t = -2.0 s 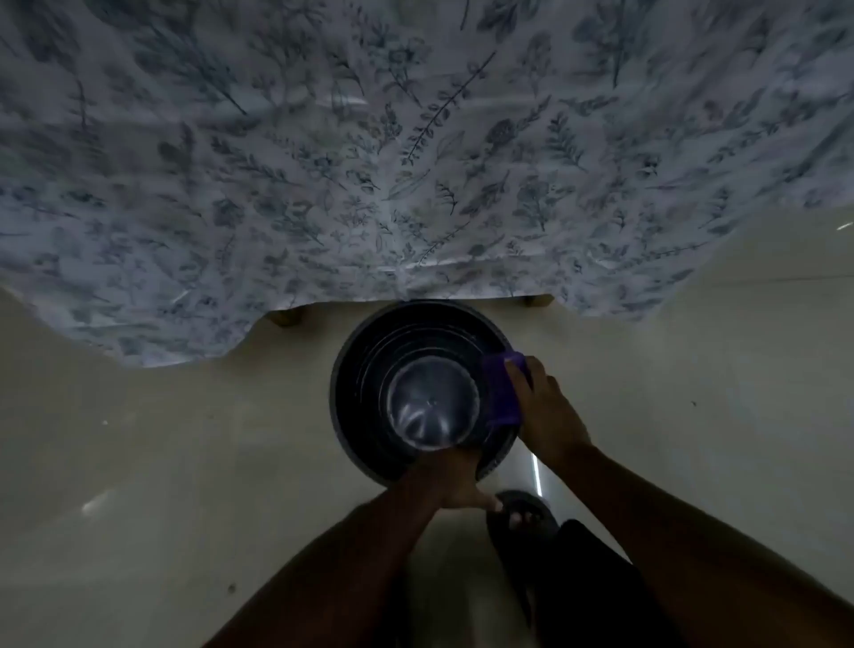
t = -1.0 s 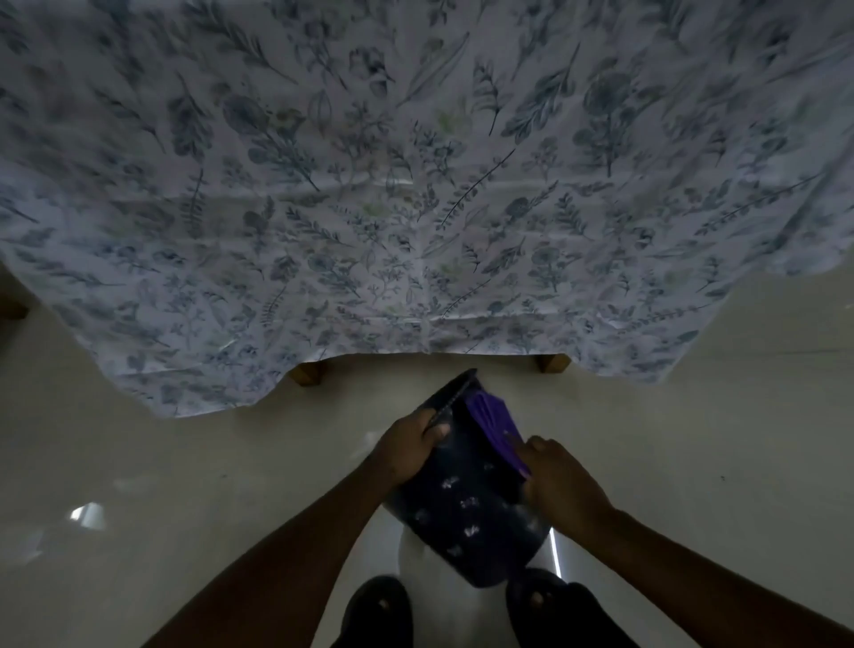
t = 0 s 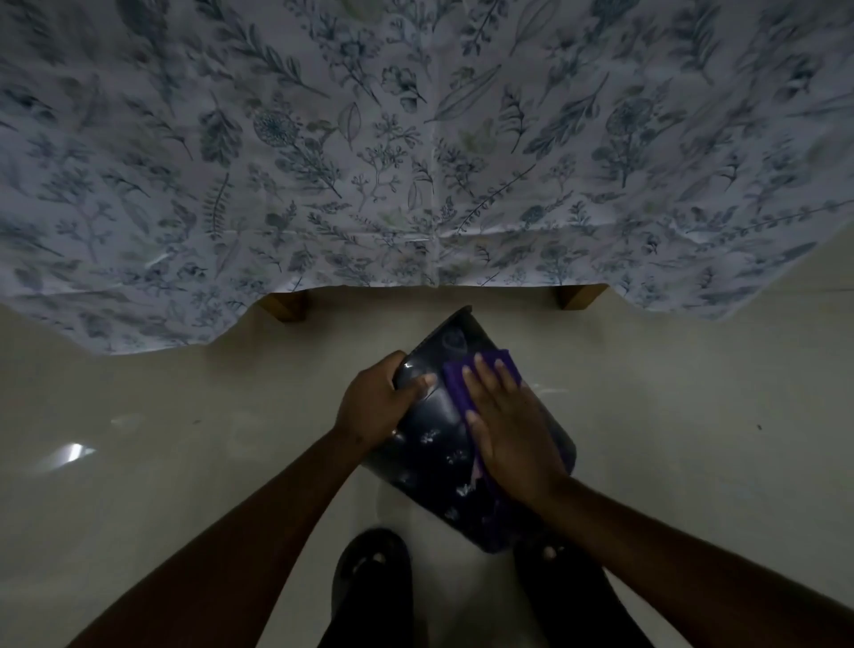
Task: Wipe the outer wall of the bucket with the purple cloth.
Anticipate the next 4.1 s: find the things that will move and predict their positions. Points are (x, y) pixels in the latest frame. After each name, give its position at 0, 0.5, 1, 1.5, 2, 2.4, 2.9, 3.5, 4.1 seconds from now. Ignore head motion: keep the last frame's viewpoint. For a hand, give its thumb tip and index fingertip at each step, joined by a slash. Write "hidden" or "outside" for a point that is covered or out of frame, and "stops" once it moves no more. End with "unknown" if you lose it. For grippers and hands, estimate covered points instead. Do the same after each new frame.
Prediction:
black plastic bucket: (467, 434) (474, 432) (475, 423) (480, 415) (479, 411) (482, 408) (480, 413) (487, 393) (485, 398)
purple cloth: (483, 404) (484, 395) (493, 379) (504, 399) (495, 383) (506, 394) (488, 400) (510, 378) (491, 375)
left hand: (434, 373)/(421, 377) (439, 366)/(428, 367) (452, 352)/(441, 346) (444, 356)/(438, 346) (447, 346)/(440, 340) (451, 337)/(444, 333) (441, 340)/(436, 344) (435, 352)/(430, 355) (430, 344)/(424, 354)
right hand: (471, 409)/(472, 365) (478, 389)/(480, 348) (486, 382)/(488, 343) (478, 405)/(476, 362) (482, 374)/(487, 337) (482, 394)/(480, 354) (476, 386)/(474, 349) (506, 346)/(515, 319) (489, 348)/(496, 319)

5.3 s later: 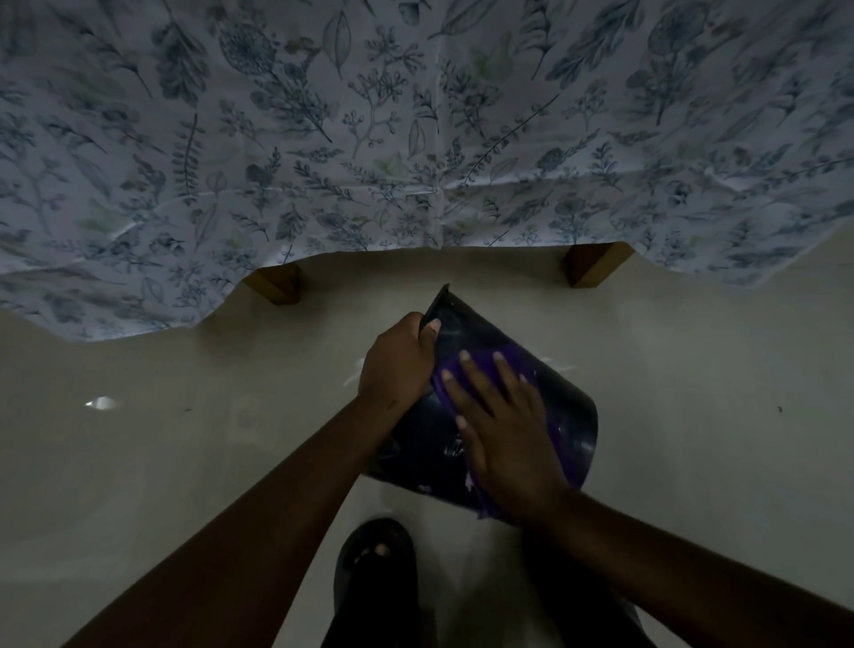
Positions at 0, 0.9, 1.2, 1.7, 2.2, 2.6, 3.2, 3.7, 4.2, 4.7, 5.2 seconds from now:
black plastic bucket: (480, 408) (488, 396) (486, 400) (482, 404) (477, 412) (477, 412) (479, 397) (482, 384) stops
purple cloth: (496, 414) (518, 403) (505, 376) (509, 376) (506, 377) (483, 390) (484, 373) (487, 379) (487, 377) (481, 356) (486, 370)
left hand: (432, 317)/(431, 336) (428, 330)/(426, 340) (425, 327)/(420, 345) (425, 327)/(419, 346) (412, 345)/(410, 361) (410, 344)/(409, 359) (420, 324)/(416, 348) (429, 322)/(427, 322) (418, 321)/(414, 329) (415, 328)/(409, 342) (417, 326)/(413, 336)
right hand: (461, 415)/(452, 369) (491, 412)/(491, 366) (505, 355)/(513, 318) (514, 347)/(514, 315) (507, 326)/(495, 306) (477, 354)/(473, 320) (489, 334)/(485, 305) (482, 349)/(477, 317) (472, 371)/(468, 330) (469, 342)/(469, 304) (482, 342)/(482, 308)

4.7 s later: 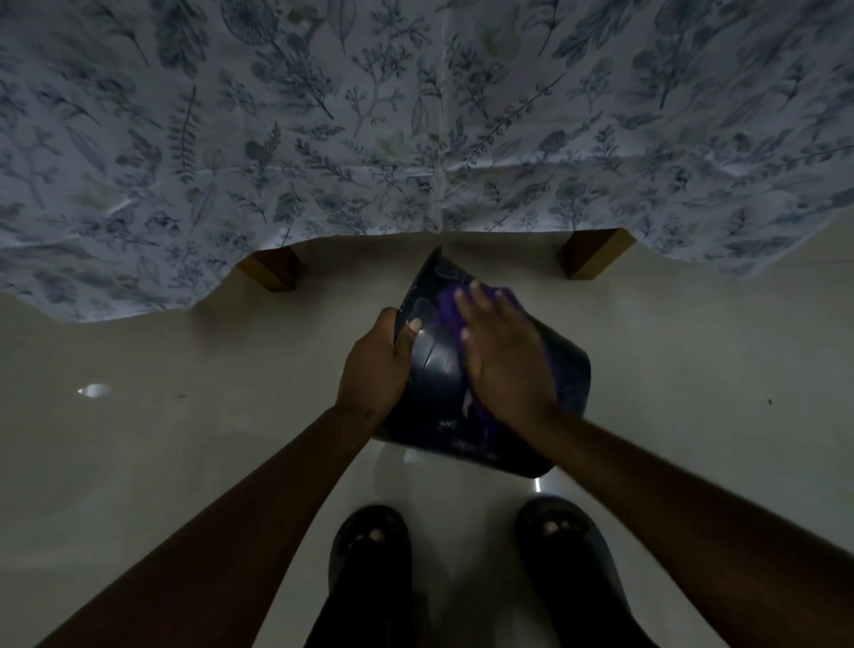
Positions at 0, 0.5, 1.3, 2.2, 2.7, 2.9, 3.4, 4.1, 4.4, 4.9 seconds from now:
black plastic bucket: (478, 371) (476, 374) (471, 389) (476, 356) (470, 382) (469, 378) (471, 377) (476, 390) (477, 380) (482, 363)
purple cloth: (480, 345) (485, 359) (501, 380) (498, 343) (503, 350) (497, 385) (489, 388) (482, 370) (495, 383) (495, 378)
left hand: (415, 316)/(409, 330) (417, 313)/(413, 324) (415, 308)/(411, 328) (421, 306)/(414, 302) (415, 328)/(410, 326) (413, 324)/(409, 322) (420, 318)/(414, 317) (433, 314)/(429, 310) (433, 296)/(424, 305) (431, 296)/(427, 306)
right hand: (469, 331)/(469, 293) (482, 331)/(482, 296) (493, 365)/(493, 327) (499, 317)/(505, 288) (513, 302)/(504, 297) (475, 380)/(474, 339) (460, 391)/(458, 347) (480, 331)/(474, 301) (472, 372)/(474, 327) (469, 385)/(469, 338)

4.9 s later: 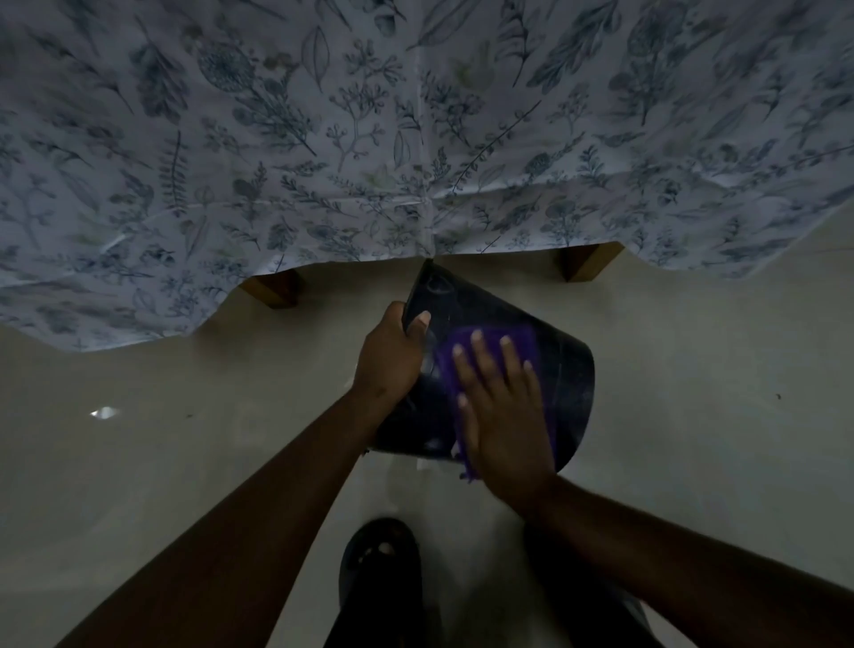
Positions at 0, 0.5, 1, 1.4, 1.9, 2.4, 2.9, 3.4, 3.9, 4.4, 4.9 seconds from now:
black plastic bucket: (478, 373) (474, 385) (473, 385) (473, 383) (472, 380) (469, 380) (479, 371) (477, 380) (462, 406) (458, 404) (461, 398)
purple cloth: (491, 387) (509, 371) (486, 356) (471, 380) (472, 400) (476, 396) (500, 394) (498, 400) (482, 390) (481, 385) (468, 396)
left hand: (424, 309)/(421, 319) (421, 310)/(418, 321) (422, 310)/(419, 319) (425, 307)/(426, 314) (426, 305)/(427, 314) (429, 295)/(420, 308) (418, 298)/(423, 302) (420, 304)/(427, 304) (410, 305)/(409, 317) (417, 334)/(414, 324) (419, 319)/(422, 315)
right hand: (465, 396)/(464, 348) (503, 348)/(505, 316) (478, 324)/(475, 294) (464, 359)/(457, 321) (454, 411)/(439, 369) (445, 412)/(450, 356) (471, 401)/(471, 353) (469, 407)/(465, 362) (480, 363)/(487, 326) (485, 339)/(486, 311) (455, 393)/(449, 345)

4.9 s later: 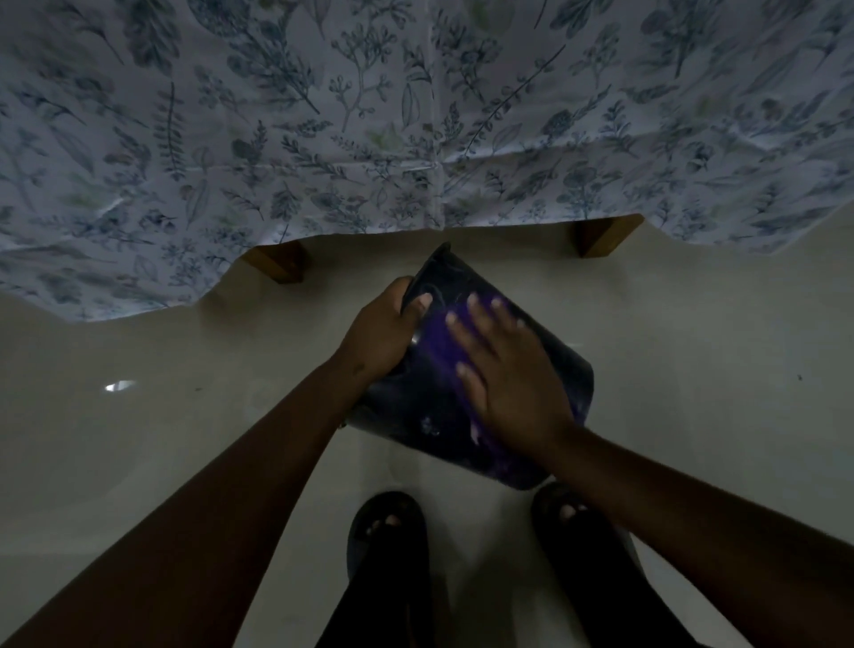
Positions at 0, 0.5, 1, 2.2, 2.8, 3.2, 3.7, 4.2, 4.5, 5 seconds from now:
black plastic bucket: (468, 370) (474, 358) (474, 350) (471, 348) (489, 337) (484, 335) (481, 335) (479, 335) (470, 360) (470, 354)
purple cloth: (475, 367) (471, 385) (488, 381) (471, 378) (497, 341) (484, 369) (484, 373) (511, 362) (492, 358) (482, 363)
left hand: (426, 288)/(429, 284) (433, 279)/(431, 280) (425, 279)/(424, 289) (428, 280)/(430, 281) (441, 272)/(427, 270) (427, 283)/(421, 281) (423, 283)/(420, 286) (430, 270)/(429, 275) stops
right hand: (462, 365)/(457, 315) (448, 406)/(433, 358) (461, 400)/(453, 353) (452, 404)/(434, 357) (484, 337)/(480, 293) (460, 399)/(454, 348) (460, 401)/(459, 348) (492, 361)/(497, 315) (504, 313)/(499, 281) (461, 364)/(466, 308)

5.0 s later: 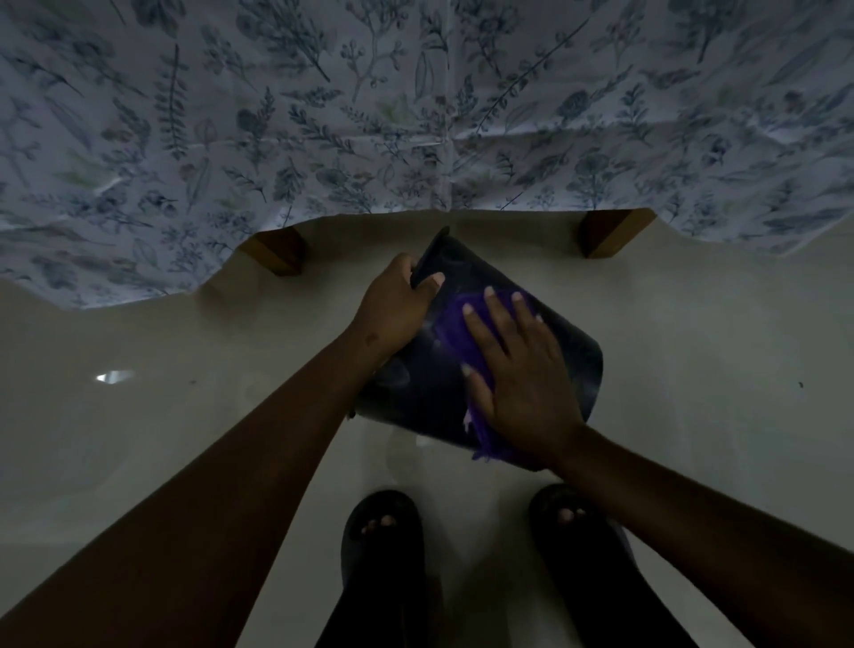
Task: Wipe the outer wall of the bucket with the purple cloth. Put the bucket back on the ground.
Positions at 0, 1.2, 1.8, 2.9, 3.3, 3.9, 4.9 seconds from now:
black plastic bucket: (476, 354) (473, 354) (471, 354) (485, 332) (478, 345) (489, 342) (462, 346)
purple cloth: (488, 363) (481, 348) (479, 380) (493, 398) (486, 329) (477, 333) (667, 281)
left hand: (438, 267)/(433, 275) (420, 276)/(433, 275) (419, 277)/(428, 277) (429, 254)/(431, 247) (424, 259)/(427, 245) (423, 276)/(436, 269) (475, 471)/(517, 434)
right hand: (466, 364)/(474, 307) (478, 341)/(471, 290) (466, 404)/(447, 352) (478, 443)/(435, 407) (487, 336)/(466, 285) (481, 334)/(477, 273) (680, 275)/(677, 245)

